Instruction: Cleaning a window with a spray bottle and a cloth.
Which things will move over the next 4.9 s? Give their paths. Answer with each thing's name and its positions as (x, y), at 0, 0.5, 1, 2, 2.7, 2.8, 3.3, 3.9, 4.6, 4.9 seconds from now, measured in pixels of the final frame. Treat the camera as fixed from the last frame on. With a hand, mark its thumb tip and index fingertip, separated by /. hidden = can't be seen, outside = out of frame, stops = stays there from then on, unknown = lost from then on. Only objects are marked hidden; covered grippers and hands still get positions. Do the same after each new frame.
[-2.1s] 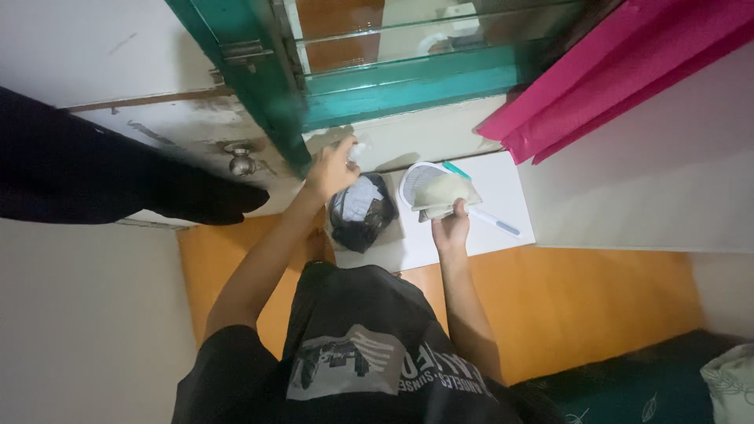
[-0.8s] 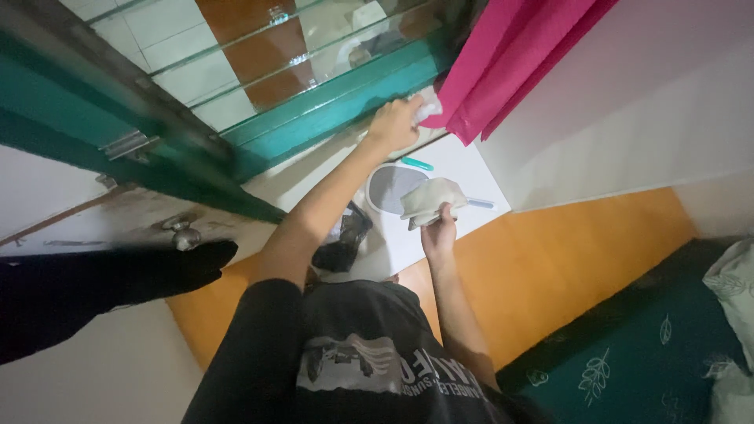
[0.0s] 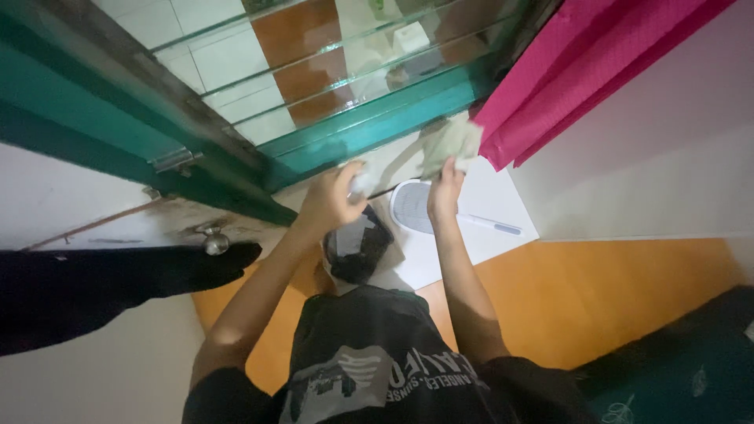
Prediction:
small clear spray bottle: (359, 183) (293, 219) (280, 217) (290, 197) (263, 221) (260, 220) (257, 224) (269, 211) (269, 227) (268, 231)
off-white cleaning cloth: (451, 145) (492, 44) (387, 101) (375, 109) (273, 119) (265, 126) (453, 63) (488, 38) (291, 141) (400, 103)
left hand: (364, 197)/(364, 165) (312, 219)/(293, 197) (299, 216)/(279, 195) (313, 194)/(294, 171) (289, 214)/(263, 194) (287, 214)/(261, 194) (282, 217)/(255, 195) (294, 207)/(269, 187) (290, 220)/(271, 207) (289, 224)/(266, 206)
right hand: (453, 157)/(446, 148) (460, 49)/(458, 56) (376, 117)/(376, 89) (371, 127)/(359, 109) (279, 129)/(275, 107) (269, 136)/(250, 120) (411, 79)/(436, 60) (466, 61)/(496, 31) (294, 158)/(276, 138) (380, 127)/(377, 100)

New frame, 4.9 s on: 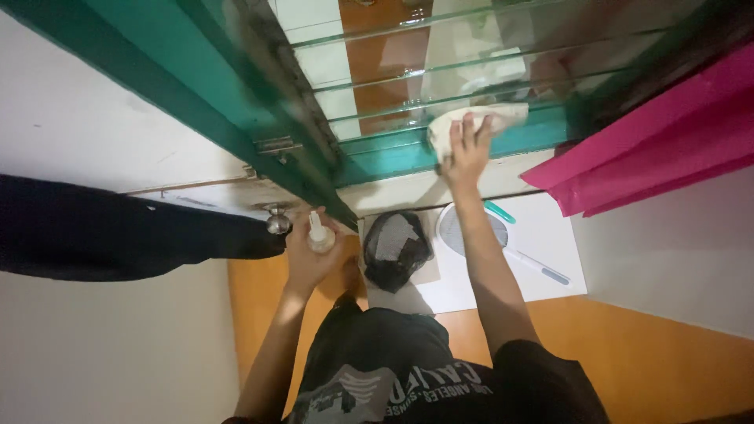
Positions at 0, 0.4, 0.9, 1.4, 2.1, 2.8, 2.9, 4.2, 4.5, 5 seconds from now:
small clear spray bottle: (319, 234) (321, 235) (325, 230) (322, 222) (348, 219) (343, 225) (342, 226) (312, 244) (316, 249) (316, 254)
off-white cleaning cloth: (471, 126) (373, 151) (483, 122) (469, 122) (530, 145) (571, 100) (575, 99) (377, 145) (473, 137) (372, 152)
left hand: (339, 231)/(323, 209) (343, 232)/(326, 209) (346, 228)/(331, 202) (347, 222)/(331, 199) (370, 220)/(354, 197) (366, 226)/(349, 205) (363, 227)/(347, 203) (337, 241)/(315, 222) (340, 243)/(319, 229) (337, 247)/(313, 229)
right hand: (444, 146)/(449, 119) (384, 165)/(368, 139) (459, 139)/(482, 111) (445, 141)/(461, 111) (533, 149)/(524, 139) (551, 98)/(553, 94) (553, 100)/(564, 98) (372, 146)/(366, 138) (472, 136)/(462, 126) (389, 168)/(370, 159)

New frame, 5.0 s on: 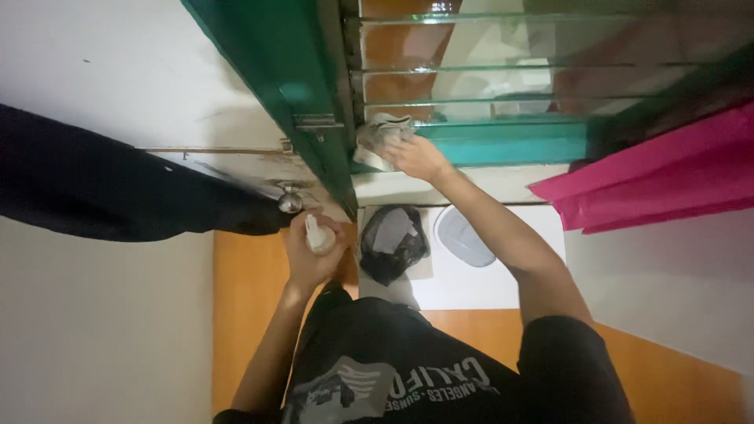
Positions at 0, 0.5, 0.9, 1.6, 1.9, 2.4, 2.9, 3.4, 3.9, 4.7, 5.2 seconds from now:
small clear spray bottle: (318, 236) (319, 219) (331, 212) (343, 211) (335, 209) (332, 214) (338, 214) (341, 215) (337, 218) (309, 235) (317, 232)
off-white cleaning cloth: (382, 140) (441, 138) (360, 142) (496, 138) (402, 137) (391, 149) (559, 134) (556, 132) (495, 131) (364, 142) (508, 143)
left hand: (340, 231)/(318, 209) (343, 218)/(324, 198) (354, 210)/(336, 189) (365, 209)/(356, 194) (359, 209)/(339, 185) (354, 213)/(334, 188) (361, 213)/(342, 190) (362, 215)/(342, 190) (358, 219)/(338, 194) (332, 229)/(307, 211) (339, 229)/(317, 208)
right hand: (396, 159)/(378, 148) (458, 152)/(433, 136) (393, 159)/(377, 148) (510, 159)/(479, 140) (428, 155)/(414, 150) (423, 158)/(417, 153) (585, 156)/(580, 155) (574, 159)/(559, 147) (511, 160)/(495, 143) (387, 161)/(377, 158) (532, 162)/(514, 150)

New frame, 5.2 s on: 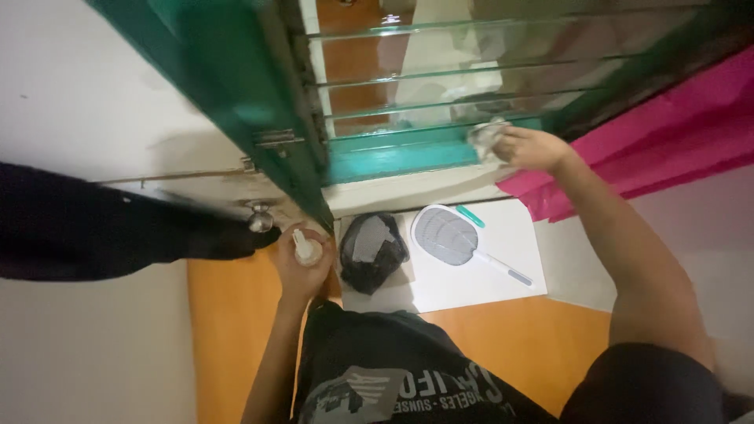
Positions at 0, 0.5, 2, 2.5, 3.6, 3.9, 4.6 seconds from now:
small clear spray bottle: (306, 249) (337, 229) outside (462, 19) (311, 221) (275, 231) (343, 167)
off-white cleaning cloth: (488, 140) (534, 159) (467, 249) (513, 247) outside outside outside
left hand: (328, 242)/(304, 223) (357, 229)/(344, 205) outside (497, 51)/outside (345, 223)/(326, 188) (312, 229)/(291, 196) (386, 171)/(370, 137)
right hand: (513, 157)/(494, 147) (551, 167)/(554, 155) (498, 257)/(481, 231) (542, 260)/(534, 232) outside outside outside

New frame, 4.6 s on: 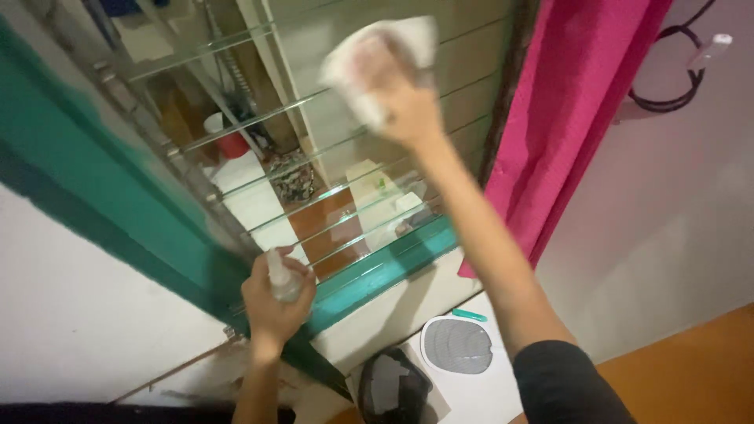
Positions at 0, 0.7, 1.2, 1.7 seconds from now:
small clear spray bottle: (283, 278) (282, 285) (279, 279) (243, 317)
off-white cleaning cloth: (377, 65) (328, 79) (308, 38) (386, 31)
left hand: (311, 270)/(291, 255) (308, 276)/(289, 256) (308, 274)/(286, 253) (273, 302)/(248, 284)
right hand: (377, 99)/(361, 57) (339, 106)/(326, 61) (312, 78)/(289, 23) (367, 59)/(355, 8)

